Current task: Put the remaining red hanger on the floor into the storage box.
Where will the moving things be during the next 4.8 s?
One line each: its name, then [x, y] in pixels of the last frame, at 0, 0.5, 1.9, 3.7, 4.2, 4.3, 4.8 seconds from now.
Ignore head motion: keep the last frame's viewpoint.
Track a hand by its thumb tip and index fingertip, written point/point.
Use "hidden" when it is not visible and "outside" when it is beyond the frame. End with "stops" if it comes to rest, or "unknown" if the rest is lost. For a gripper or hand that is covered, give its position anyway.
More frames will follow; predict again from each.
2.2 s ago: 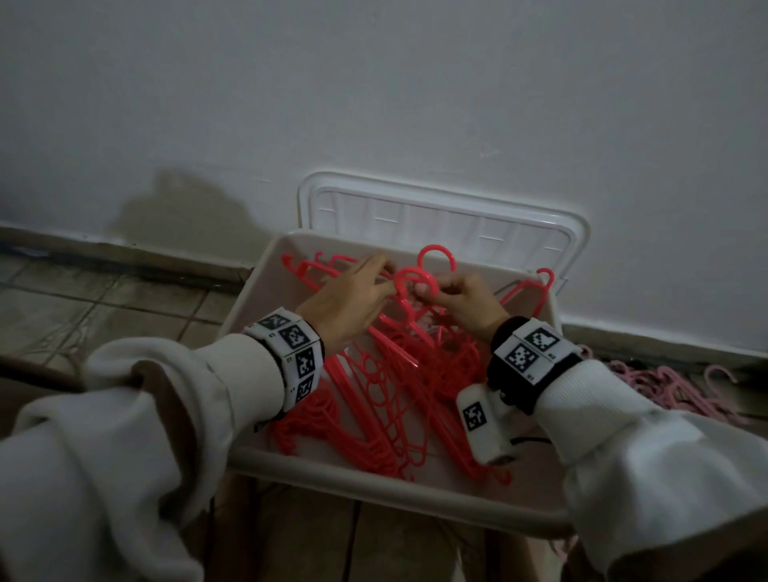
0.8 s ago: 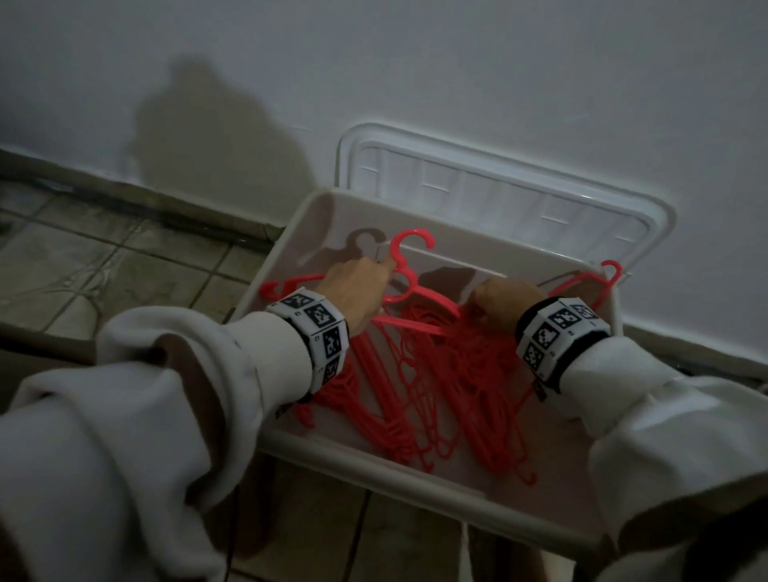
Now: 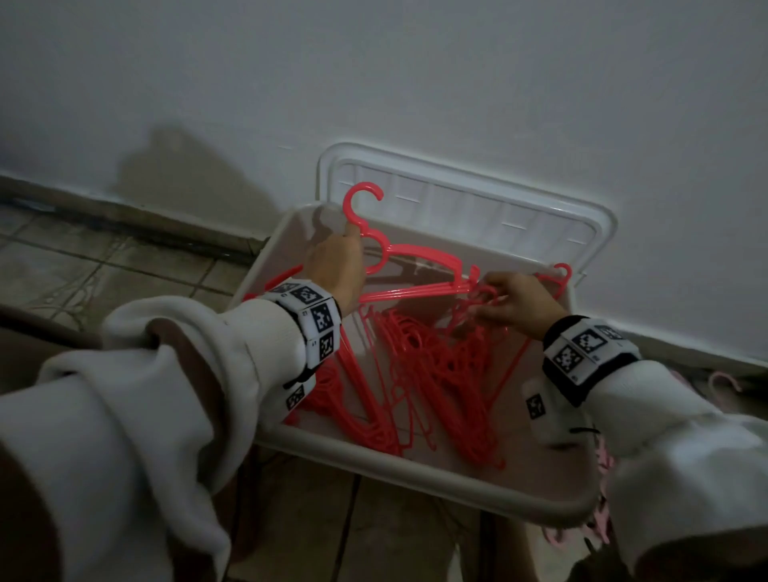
bunch of red hangers: [372, 266] [367, 258] [372, 253] [370, 268] [355, 288] [358, 288] [373, 291]
red plastic hanger: hidden [455, 361] [468, 364] [477, 351] [504, 354] [501, 357] [494, 358]
left hand: [347, 250]/[352, 218] [338, 246]/[345, 233] [345, 241]/[343, 231] [344, 257]/[344, 248] [335, 270]/[334, 289] unknown
right hand: [468, 309]/[473, 302] [415, 302]/[421, 294] [446, 271]/[448, 283] [482, 279]/[478, 282] [508, 272]/[492, 293] [510, 285]/[498, 300] [512, 316]/[513, 310]

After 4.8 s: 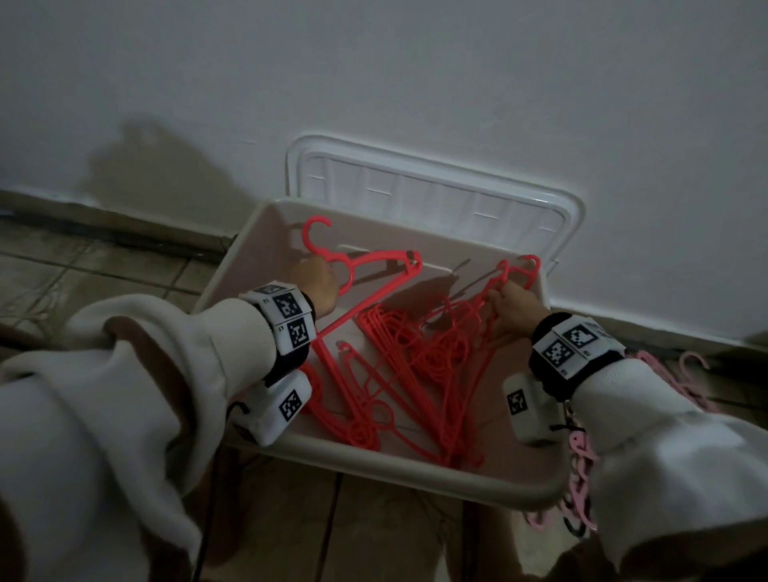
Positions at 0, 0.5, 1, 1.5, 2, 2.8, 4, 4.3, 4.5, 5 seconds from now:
bunch of red hangers: [346, 286] [348, 289] [361, 296] [345, 292] [339, 285] [346, 287] [352, 287] stops
red plastic hanger: [470, 348] [462, 337] [393, 312] hidden hidden hidden hidden hidden hidden hidden
red plastic hanger: [490, 330] [490, 330] [490, 330] [490, 330] [490, 330] [457, 307] [460, 298] [456, 299] [460, 298] [462, 303]
left hand: [324, 276]/[322, 293] [331, 270]/[326, 282] [368, 287]/[375, 294] [335, 271]/[337, 284] [325, 266]/[334, 276] [332, 263]/[334, 278] [339, 266]/[341, 278] stops
right hand: [486, 305]/[488, 299] [496, 262]/[488, 267] [457, 272]/[452, 273] [420, 306]/[426, 299] [436, 302]/[440, 294] [460, 302]/[457, 292] [465, 278]/[464, 284] [468, 281]/[469, 282] [475, 279]/[477, 284] [476, 276]/[472, 283]

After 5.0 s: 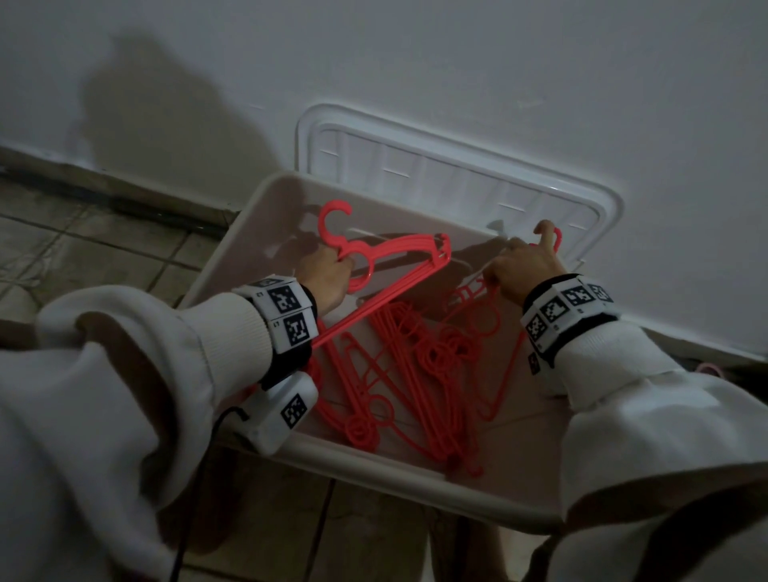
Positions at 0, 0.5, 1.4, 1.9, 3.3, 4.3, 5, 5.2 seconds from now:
bunch of red hangers: [361, 280] [368, 278] [380, 282] [399, 294] [433, 403] [403, 387] [386, 340] [381, 341]
red plastic hanger: [494, 318] [507, 330] [534, 331] [547, 334] [490, 271] [439, 271] [529, 236] [496, 256]
left hand: [349, 253]/[346, 269] [355, 252]/[352, 263] [367, 255]/[362, 267] [391, 263]/[384, 277] [429, 364]/[421, 378] [406, 352]/[397, 357] [391, 310]/[389, 327] [388, 313]/[375, 318]
right hand: [495, 273]/[489, 280] [514, 272]/[518, 290] [558, 267]/[556, 279] [588, 286]/[577, 286] [539, 250]/[523, 257] [468, 256]/[465, 257] [582, 243]/[566, 252] [542, 263]/[529, 276]

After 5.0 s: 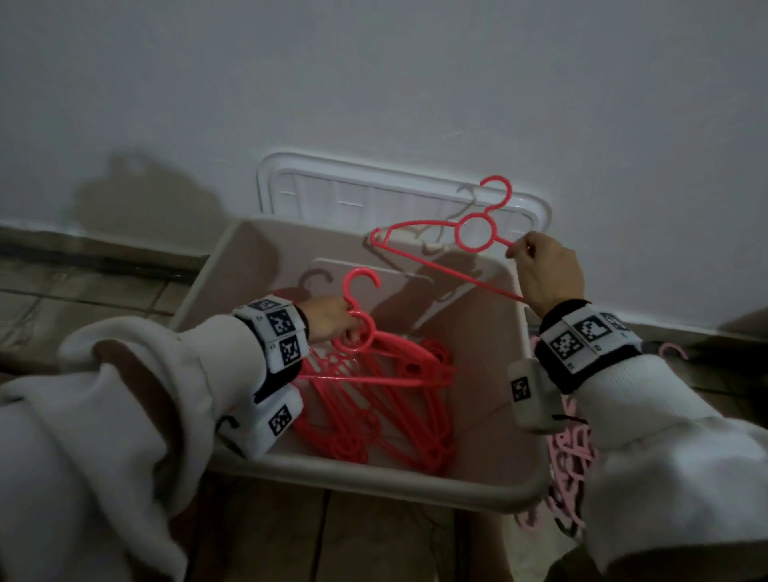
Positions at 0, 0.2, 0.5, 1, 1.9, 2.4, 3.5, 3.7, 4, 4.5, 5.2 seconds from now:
bunch of red hangers: [356, 354] [350, 354] [329, 332] [311, 307] [290, 305] [296, 304] [314, 306] [319, 304] [326, 300] [313, 300] [282, 288]
red plastic hanger: [472, 245] [444, 265] [415, 277] [368, 307] hidden hidden hidden hidden hidden hidden hidden
red plastic hanger: hidden hidden hidden hidden [355, 306] [372, 285] [414, 302] [376, 311] [345, 319] hidden hidden
left hand: [358, 326]/[358, 342] [354, 328]/[342, 333] [334, 308]/[321, 311] [322, 304]/[324, 298] [292, 267]/[286, 291] [294, 259]/[274, 283] [319, 292]/[324, 289] [333, 290]/[344, 287] [351, 300]/[352, 297] [312, 282]/[323, 280] [288, 276]/[296, 273]
right hand: [515, 244]/[505, 255] [484, 265]/[473, 278] [444, 289]/[445, 290] [346, 335]/[352, 324] [365, 298]/[375, 294] [393, 269]/[394, 273] [394, 337]/[389, 344] [371, 360]/[381, 377] [345, 368]/[361, 381] [340, 327]/[317, 325] [316, 364]/[338, 350]

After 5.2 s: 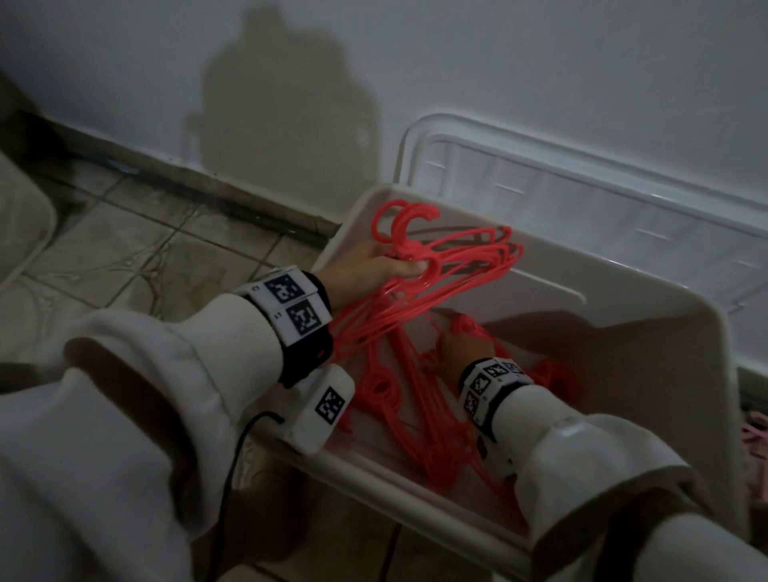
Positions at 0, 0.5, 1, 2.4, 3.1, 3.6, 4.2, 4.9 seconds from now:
bunch of red hangers: [414, 282] [429, 280] [440, 276] [453, 329] [445, 323] [438, 320] [424, 308] [434, 293]
red plastic hanger: [462, 366] [477, 353] [510, 324] [478, 321] hidden hidden hidden hidden
red plastic hanger: hidden hidden hidden hidden hidden [476, 415] [502, 412] [548, 382]
red plastic hanger: [470, 440] [470, 440] [470, 440] [470, 440] [470, 440] [480, 427] [508, 422] [547, 399]
left hand: [423, 269]/[433, 267] [438, 259]/[449, 256] [453, 253]/[456, 239] [465, 329]/[480, 320] [440, 313]/[449, 303] [432, 309]/[441, 298] [422, 300]/[434, 293] [432, 283]/[439, 276]
right hand: [419, 361]/[443, 350] [443, 367]/[467, 339] [475, 331]/[501, 338] [507, 363]/[482, 329] [459, 423]/[450, 401] [452, 406]/[447, 413] [474, 381]/[476, 384] [550, 350]/[569, 361]

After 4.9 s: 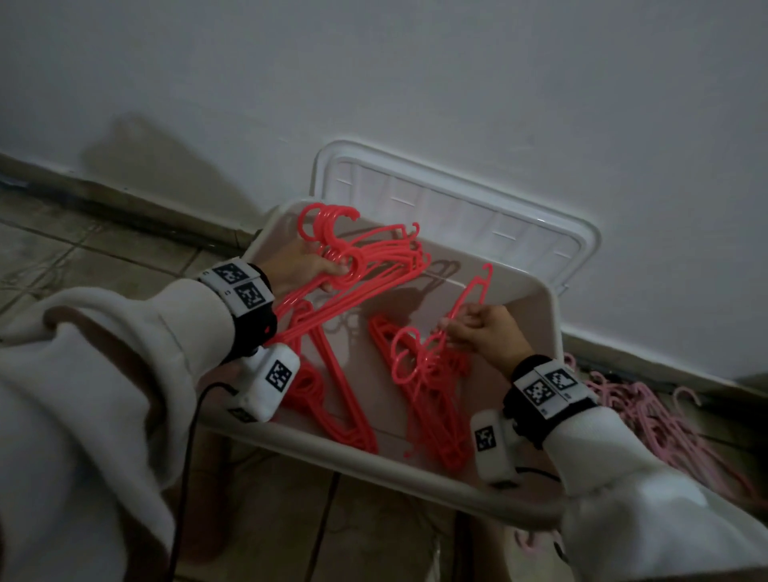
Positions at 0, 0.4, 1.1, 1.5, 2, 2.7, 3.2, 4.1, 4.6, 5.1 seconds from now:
bunch of red hangers: [346, 281] [350, 293] [344, 300] [352, 302] [347, 306] [361, 302] [342, 291] [340, 275] [345, 275] [368, 302]
red plastic hanger: [439, 348] [454, 314] [452, 304] [449, 331] [443, 338] [383, 294] hidden hidden hidden hidden
red plastic hanger: [437, 358] [451, 324] [449, 311] [441, 343] [403, 379] [366, 379] [366, 379] [415, 329] [452, 343] [432, 344]
left hand: [344, 273]/[349, 266] [354, 289]/[355, 287] [349, 299]/[353, 291] [353, 301]/[360, 296] [352, 305]/[360, 301] [380, 310]/[376, 303] [352, 301]/[346, 289] [348, 274]/[338, 266] [352, 274]/[350, 264] [364, 309]/[373, 301]
right hand: [440, 323]/[452, 329] [465, 276]/[471, 285] [476, 272]/[467, 279] [449, 299]/[453, 309] [436, 328]/[440, 338] [401, 265]/[399, 279] [381, 347]/[381, 349] [405, 322]/[405, 320] [440, 343]/[417, 326] [425, 328]/[415, 314]

